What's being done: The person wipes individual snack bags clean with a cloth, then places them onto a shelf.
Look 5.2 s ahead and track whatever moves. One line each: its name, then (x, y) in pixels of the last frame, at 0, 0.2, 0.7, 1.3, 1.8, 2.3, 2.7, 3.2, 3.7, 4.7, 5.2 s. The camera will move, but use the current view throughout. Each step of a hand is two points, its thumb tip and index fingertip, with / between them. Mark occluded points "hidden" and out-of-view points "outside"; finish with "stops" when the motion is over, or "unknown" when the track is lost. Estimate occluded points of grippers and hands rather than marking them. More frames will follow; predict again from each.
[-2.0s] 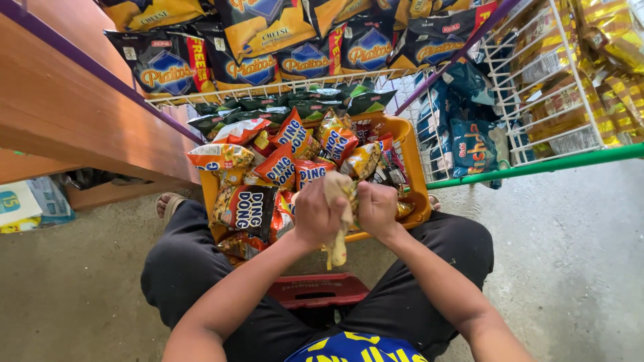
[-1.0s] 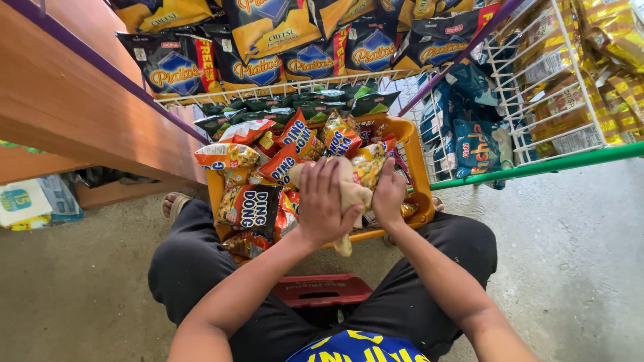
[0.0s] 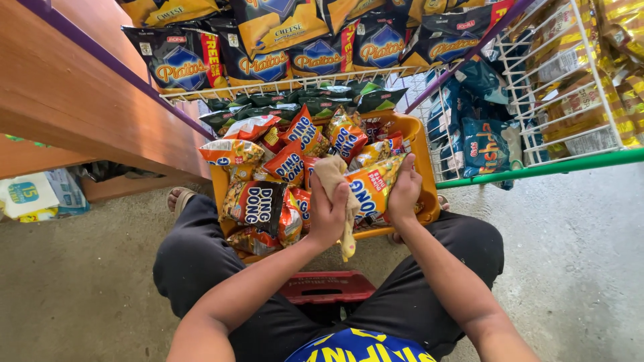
beige cloth with yellow trim: (336, 193) (331, 192) (339, 197) (307, 158) (321, 162) (312, 183) (310, 183) (333, 196) (337, 203) (338, 202) (321, 189)
orange Ding Dong snack bag: (368, 189) (365, 189) (373, 187) (351, 172) (367, 148) (334, 207) (335, 198) (357, 162) (364, 172) (364, 192) (352, 208)
left hand: (343, 184)/(330, 168) (330, 180)/(333, 169) (350, 196)/(346, 187) (319, 153)/(316, 151) (328, 180)/(327, 172) (294, 174)/(306, 149) (291, 177)/(312, 161) (330, 204)/(354, 190) (324, 216)/(355, 212) (334, 218)/(353, 191) (309, 199)/(331, 175)
right hand: (413, 157)/(387, 170) (409, 159)/(383, 166) (421, 155)/(397, 162) (364, 177)/(371, 169) (373, 166)/(384, 140) (332, 217)/(335, 180) (331, 221)/(337, 179) (355, 210)/(367, 163) (393, 189)/(377, 153) (375, 206)/(371, 160) (363, 221)/(353, 175)

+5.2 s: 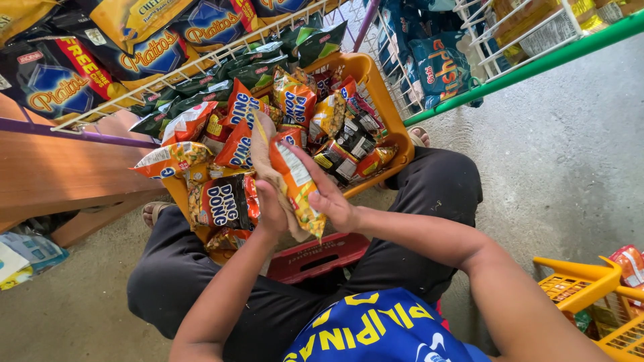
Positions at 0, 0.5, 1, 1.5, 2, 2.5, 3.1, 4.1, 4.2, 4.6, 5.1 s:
beige cloth with yellow trim: (269, 169) (256, 151) (301, 177) (257, 161) (286, 175) (284, 183) (281, 176) (295, 176) (297, 177) (307, 181) (292, 157)
orange Ding Dong snack bag: (298, 184) (294, 192) (312, 149) (292, 203) (310, 172) (306, 177) (304, 182) (312, 166) (314, 165) (322, 145) (313, 159)
left hand: (256, 185)/(278, 149) (242, 177)/(265, 150) (316, 211)/(323, 175) (235, 161)/(259, 136) (301, 197)/(291, 143) (276, 192)/(277, 135) (277, 191)/(289, 151) (309, 208)/(315, 172) (309, 210)/(315, 168) (332, 232)/(322, 167) (323, 199)/(298, 157)
right hand: (311, 196)/(290, 146) (311, 204)/(286, 157) (325, 158)/(313, 116) (301, 211)/(282, 167) (321, 174)/(302, 132) (317, 185)/(299, 139) (314, 187)/(292, 146) (324, 175)/(307, 129) (326, 172)/(311, 126) (339, 151)/(325, 105) (324, 161)/(298, 124)

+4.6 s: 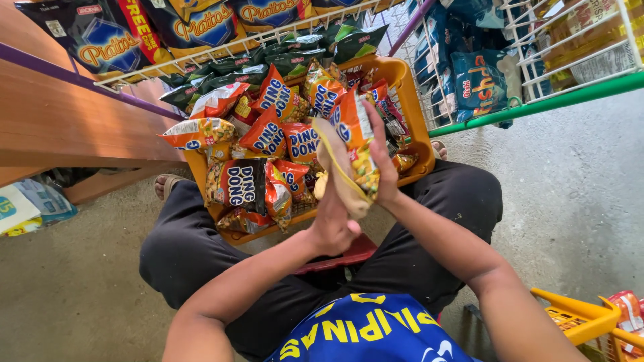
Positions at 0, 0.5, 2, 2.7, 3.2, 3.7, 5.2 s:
beige cloth with yellow trim: (337, 171) (323, 146) (311, 172) (303, 157) (283, 143) (322, 191) (323, 179)
orange Ding Dong snack bag: (356, 139) (344, 151) (331, 183) (327, 160) (315, 137) (334, 155) (327, 143)
left hand: (356, 224)/(352, 161) (348, 193)/(329, 147) (288, 140)/(300, 129) (277, 138)/(309, 119) (316, 160)/(294, 141) (313, 184)/(301, 168) (309, 136)/(312, 144)
right hand: (374, 146)/(365, 99) (356, 154)/(334, 115) (334, 167)/(313, 147) (338, 168)/(326, 129) (323, 151)/(351, 124) (360, 142)/(355, 152) (343, 144)/(337, 152)

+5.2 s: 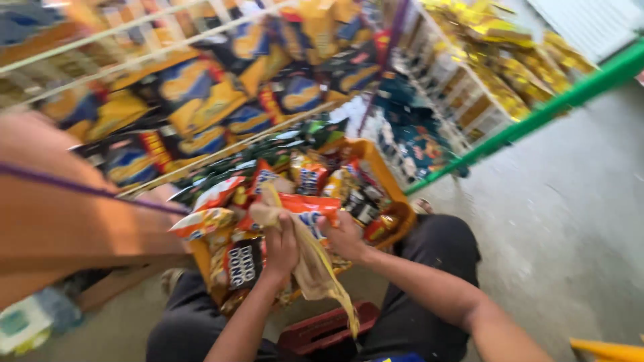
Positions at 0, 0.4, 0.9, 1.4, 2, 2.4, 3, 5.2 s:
beige cloth with yellow trim: (307, 251) (268, 199) (277, 202) (274, 200) (278, 201) (279, 201) (282, 201) (272, 204)
orange Ding Dong snack bag: (307, 219) (328, 142) outside outside outside outside outside hidden
left hand: (288, 216)/(293, 222) (287, 205)/(282, 203) (294, 208)/(289, 206) (295, 208)/(293, 207) (300, 209)/(288, 220) (300, 210)/(293, 217) (302, 209)/(292, 217) (280, 226)/(271, 224)
right hand: (320, 218)/(318, 226) (357, 122)/(346, 107) outside outside outside outside outside unknown

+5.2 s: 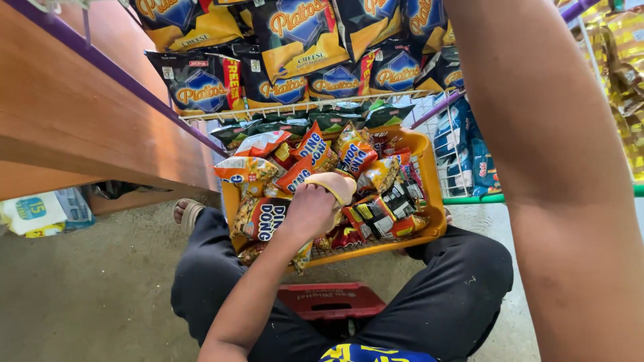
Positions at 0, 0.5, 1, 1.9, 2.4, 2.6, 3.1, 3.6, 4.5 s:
beige cloth with yellow trim: (332, 187) (328, 194) (333, 204) (393, 201) (388, 205) (392, 199) (379, 201) (355, 191) (361, 210)
orange Ding Dong snack bag: (354, 152) (354, 152) (377, 174) (388, 204) (411, 189) (393, 213) (396, 208) (373, 219) (377, 235)
left hand: (335, 212)/(326, 206) (328, 214)/(321, 211) (324, 218)/(320, 214) (406, 229)/(390, 185) (402, 236)/(395, 207) (411, 239)/(379, 185) (393, 217)/(366, 169) (351, 191)/(345, 155) (354, 192)/(349, 162)

